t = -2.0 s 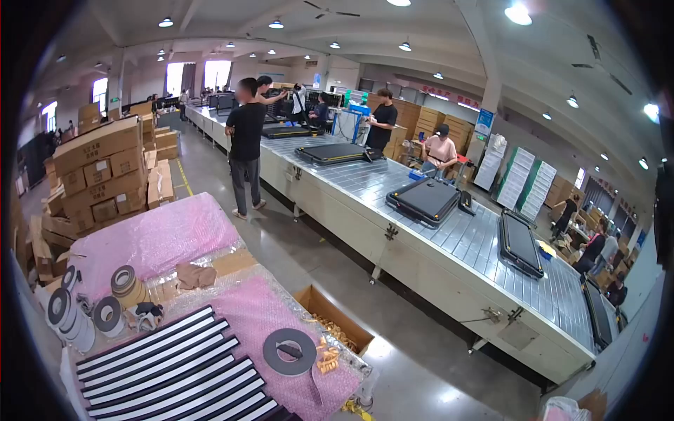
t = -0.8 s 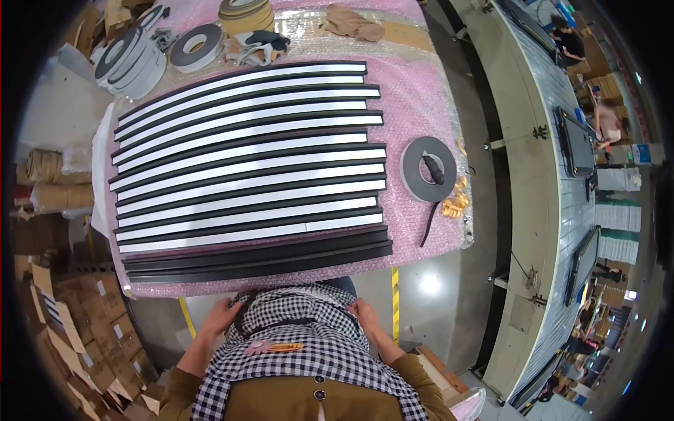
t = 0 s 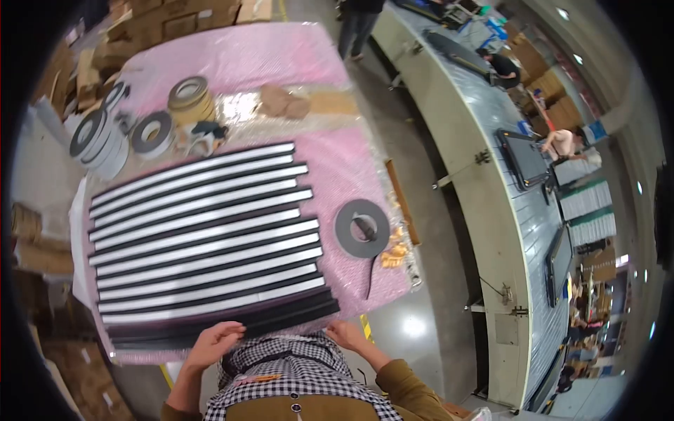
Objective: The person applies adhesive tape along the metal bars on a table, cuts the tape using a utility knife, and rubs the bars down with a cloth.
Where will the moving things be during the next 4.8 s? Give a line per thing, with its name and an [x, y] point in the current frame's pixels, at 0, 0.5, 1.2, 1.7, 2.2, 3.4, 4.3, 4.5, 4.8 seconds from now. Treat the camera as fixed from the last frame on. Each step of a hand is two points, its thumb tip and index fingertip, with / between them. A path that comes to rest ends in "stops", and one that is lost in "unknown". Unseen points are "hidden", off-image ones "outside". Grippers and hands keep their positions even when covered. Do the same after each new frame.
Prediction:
gray foam tape roll: [361, 228] [361, 228] [361, 228] [362, 227] [366, 227] [330, 282] [329, 312] [336, 308] [355, 308]
small black utility knife: [364, 227] [364, 227] [350, 210] [320, 174] stops
left hand: [237, 340]/[240, 328] [294, 333]/[304, 326] [303, 328]/[308, 317] [295, 321]/[296, 314] [302, 328]/[303, 324] [343, 333]/[336, 305] [276, 333]/[279, 330] [274, 335]/[275, 332] [210, 331]/[210, 330]
right hand: [327, 331]/[331, 328] [367, 254]/[371, 247] [353, 221]/[360, 211] [342, 246]/[357, 225] [352, 253]/[365, 232] [348, 286]/[333, 273] [320, 343]/[318, 317] [319, 339]/[322, 315] [337, 333]/[345, 311]

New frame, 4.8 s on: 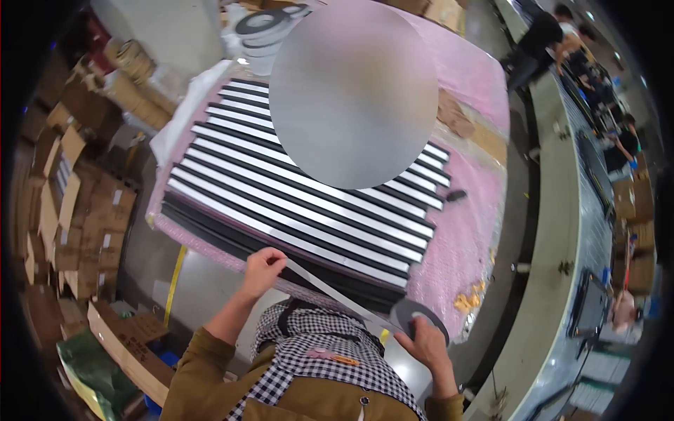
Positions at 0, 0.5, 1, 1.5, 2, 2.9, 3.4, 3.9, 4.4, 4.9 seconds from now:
gray foam tape roll: [419, 324] [410, 307] [393, 298] [395, 297] [395, 297] [463, 327] [461, 324] stops
long black metal bar: [276, 256] [276, 256] [276, 256] [276, 256] [276, 256] [289, 268] [290, 267] [289, 266] [280, 255] [288, 254]
left hand: [283, 261]/[283, 260] [163, 212]/[164, 211] [163, 199]/[162, 199] [163, 201]/[163, 200] [164, 199]/[164, 199] [171, 200]/[170, 200] [170, 201]/[169, 201] [170, 201]/[169, 200] [171, 197]/[167, 194] [301, 266]/[305, 262]
right hand: [396, 336]/[414, 322] [395, 318]/[415, 308] [380, 308]/[402, 302] [379, 305]/[402, 299] [380, 304]/[403, 299] [419, 310]/[438, 312] [417, 307]/[435, 307] [418, 303]/[431, 302] [420, 302]/[431, 300] [424, 300]/[431, 299]

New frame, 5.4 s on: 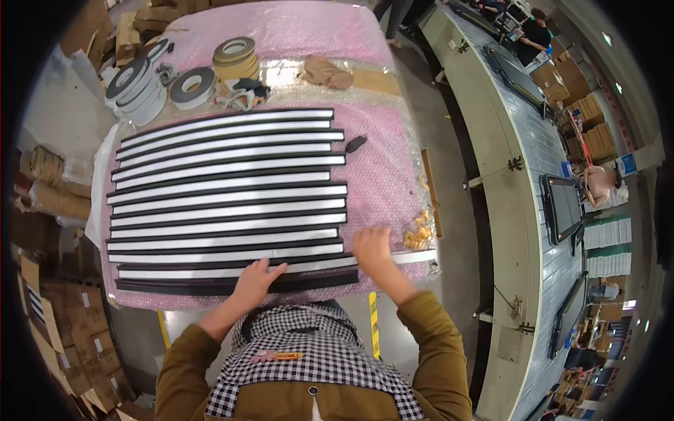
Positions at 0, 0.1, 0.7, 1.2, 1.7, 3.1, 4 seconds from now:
smartphone in red case: hidden hidden hidden hidden [218, 351] [350, 319] [355, 309]
left hand: [266, 280]/[278, 265] [254, 288]/[259, 274] [229, 318]/[224, 305] [230, 365]/[223, 345] [199, 372]/[228, 344] [316, 311]/[374, 306] [317, 298]/[381, 294]
right hand: [361, 246]/[363, 239] [360, 252]/[362, 240] [382, 259]/[388, 249] [374, 268]/[377, 258] [357, 281]/[352, 267] [399, 285]/[360, 258] [407, 274]/[364, 248]

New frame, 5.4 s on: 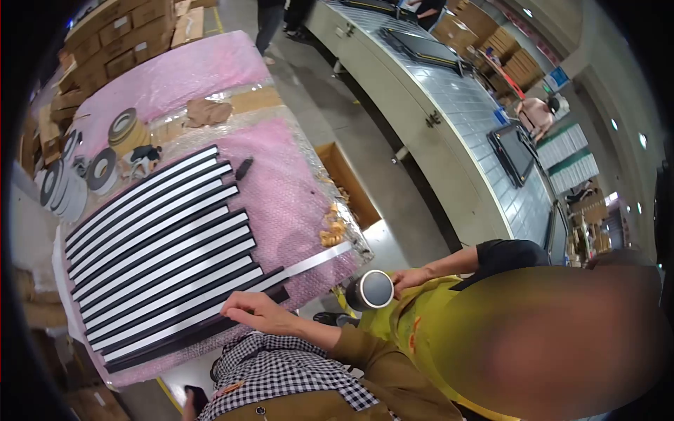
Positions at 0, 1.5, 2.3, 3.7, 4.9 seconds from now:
smartphone in red case: [196, 400] [178, 293] [227, 285] [240, 341] hidden
left hand: [165, 365]/[179, 363] [180, 304]/[181, 293] [245, 324]/[245, 297] [207, 299]/[250, 303] [209, 372]/[203, 369]
right hand: [230, 312]/[226, 311] [235, 335]/[237, 338] [251, 346]/[243, 330] [260, 330]/[232, 279] [223, 295]/[202, 314]

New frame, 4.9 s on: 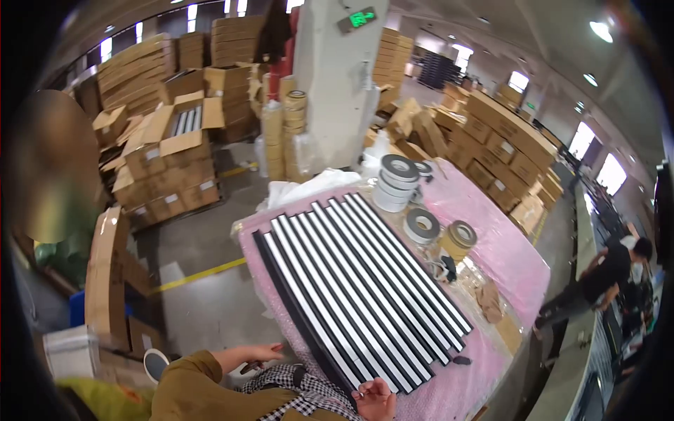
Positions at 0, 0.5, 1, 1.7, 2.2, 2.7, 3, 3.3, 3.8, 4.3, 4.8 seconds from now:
smartphone in red case: hidden hidden [260, 362] [333, 373] [329, 361] [324, 351] [320, 348] [320, 350] [244, 340] hidden hidden
left hand: [284, 359]/[280, 349] [193, 368]/[193, 371] [246, 334]/[279, 353] [330, 344]/[358, 364] [324, 338]/[344, 348] [323, 330]/[341, 340] [316, 326]/[338, 336] [314, 326]/[338, 338] [259, 335]/[260, 322] [224, 379]/[214, 370] [220, 394]/[212, 382]
right hand: [398, 394]/[377, 379] [393, 387]/[377, 382] [380, 377]/[366, 371] [370, 348]/[367, 336] [363, 348]/[359, 339] [356, 339]/[354, 329] [354, 336]/[347, 327] [355, 337]/[347, 327] [371, 347]/[360, 344] [348, 366]/[340, 369] [359, 384]/[350, 381]

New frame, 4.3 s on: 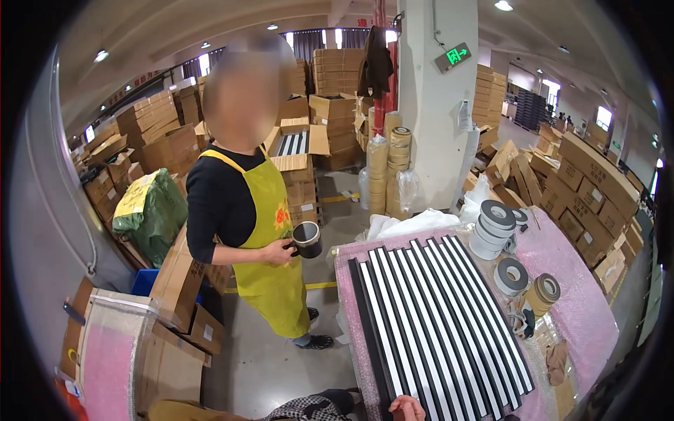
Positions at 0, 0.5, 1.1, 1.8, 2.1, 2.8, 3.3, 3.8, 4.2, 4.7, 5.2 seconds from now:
long black metal bar: [385, 349] [385, 349] [385, 349] [385, 349] [385, 349] [387, 355] [396, 363] [384, 359] [387, 361] [395, 363] [398, 370]
left hand: [276, 385]/[271, 374] [266, 397]/[263, 385] [263, 403]/[262, 392] [261, 417]/[263, 406] [327, 361]/[325, 349] [381, 327]/[379, 305] [393, 378]/[399, 368] [399, 402]/[401, 398] [405, 420]/[408, 419] [400, 420]/outside outside
right hand: [409, 401]/[400, 402] [411, 420]/[404, 416] outside outside outside outside outside outside outside [509, 420]/[509, 419] [522, 415]/outside

